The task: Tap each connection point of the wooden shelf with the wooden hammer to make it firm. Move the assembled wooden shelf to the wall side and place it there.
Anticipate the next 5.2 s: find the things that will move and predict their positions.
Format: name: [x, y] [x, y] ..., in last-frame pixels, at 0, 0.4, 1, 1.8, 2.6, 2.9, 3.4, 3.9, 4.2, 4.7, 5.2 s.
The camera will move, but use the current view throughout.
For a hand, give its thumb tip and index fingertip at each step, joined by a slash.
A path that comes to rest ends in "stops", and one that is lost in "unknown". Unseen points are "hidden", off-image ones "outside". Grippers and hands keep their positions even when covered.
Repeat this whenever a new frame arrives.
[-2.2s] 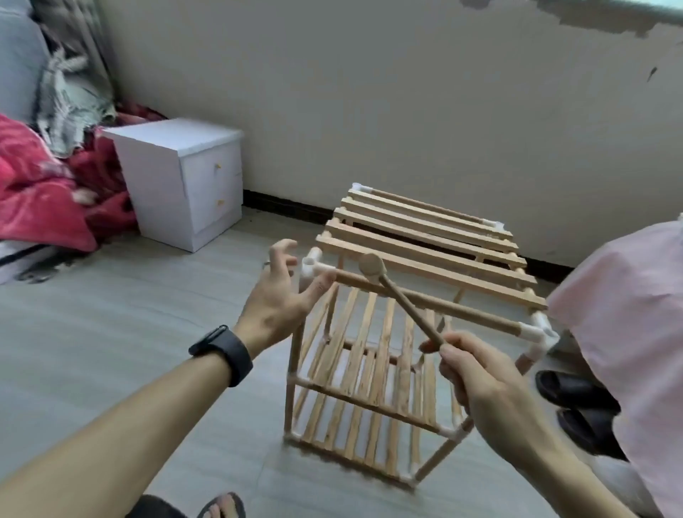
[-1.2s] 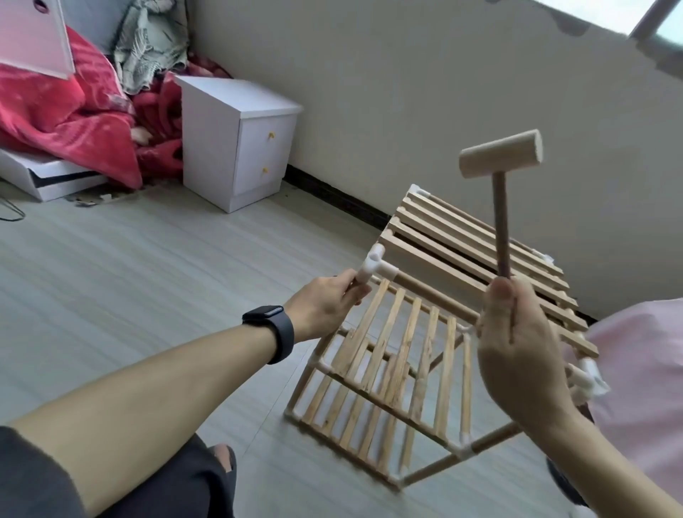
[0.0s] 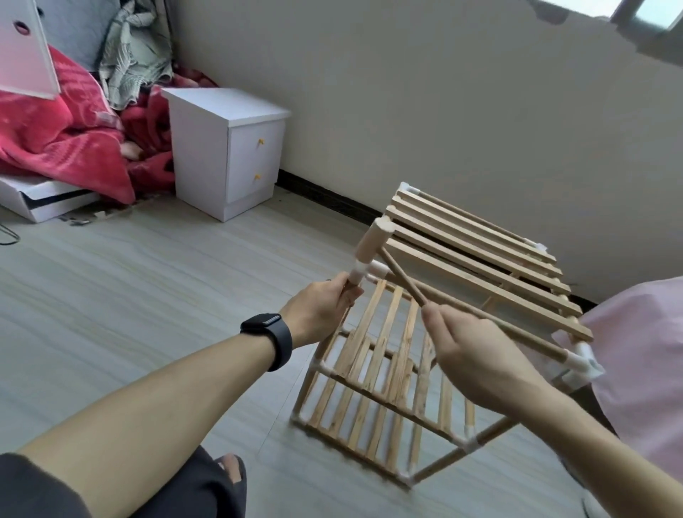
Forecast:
small wooden hammer: [395, 267] [431, 260] [550, 473] outside outside outside stops
three-tier slatted wooden shelf: [422, 331] [422, 331] [422, 331] [422, 331] [422, 331] [422, 331] [438, 319] [431, 316] [434, 259] [386, 298] [375, 316]
left hand: [358, 283]/[354, 295] [367, 280]/[365, 256] [586, 410]/[599, 361] [556, 383]/[571, 376] [552, 391]/[561, 383] [548, 395]/[598, 376] [404, 204]/[375, 212] [400, 218]/[378, 234] [374, 215]/[357, 219] [314, 324]/[309, 314] [290, 375]/[284, 364]
right hand: [429, 299]/[425, 329] [481, 307]/[470, 345] outside outside outside [497, 501]/[502, 482] [567, 285]/[558, 303] [551, 282]/[542, 321] [519, 297]/[509, 315] [419, 383]/[426, 386] [397, 422]/[407, 417]

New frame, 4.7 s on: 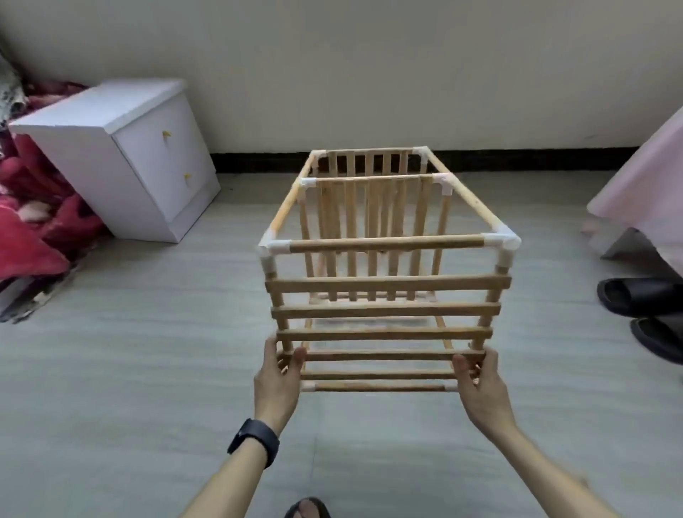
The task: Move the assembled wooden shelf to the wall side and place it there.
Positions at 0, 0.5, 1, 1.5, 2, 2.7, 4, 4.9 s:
three-tier slatted wooden shelf: [379, 267] [377, 287] [380, 291] [379, 286] [385, 219] [379, 238] [393, 264] [391, 139]
left hand: [302, 343]/[292, 332] [307, 399]/[296, 388] [268, 297]/[260, 307] [292, 254]/[298, 271] [282, 257]/[290, 275] [299, 325]/[304, 326] [298, 270]/[298, 241] [298, 56]/[297, 92]
right hand: [458, 356]/[467, 353] [449, 403]/[458, 390] [507, 302]/[504, 311] [474, 256]/[467, 288] [480, 264]/[473, 300] [458, 316]/[450, 333] [476, 316]/[458, 270] [504, 57]/[491, 104]

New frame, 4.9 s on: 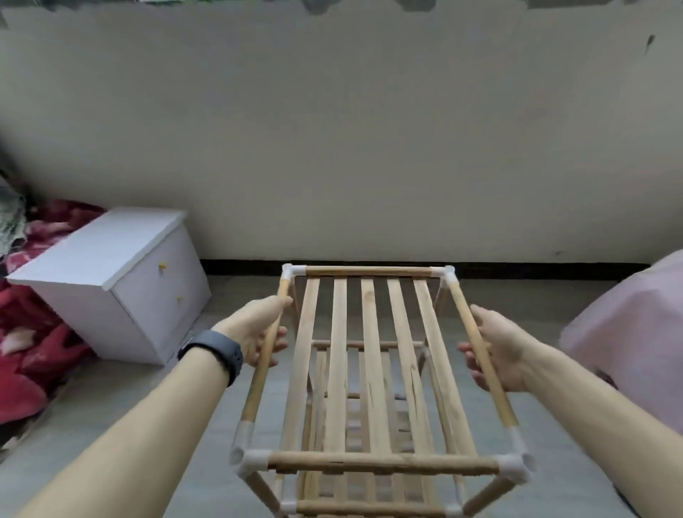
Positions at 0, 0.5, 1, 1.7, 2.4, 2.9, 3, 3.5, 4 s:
left hand: [290, 298]/[288, 326] outside unknown

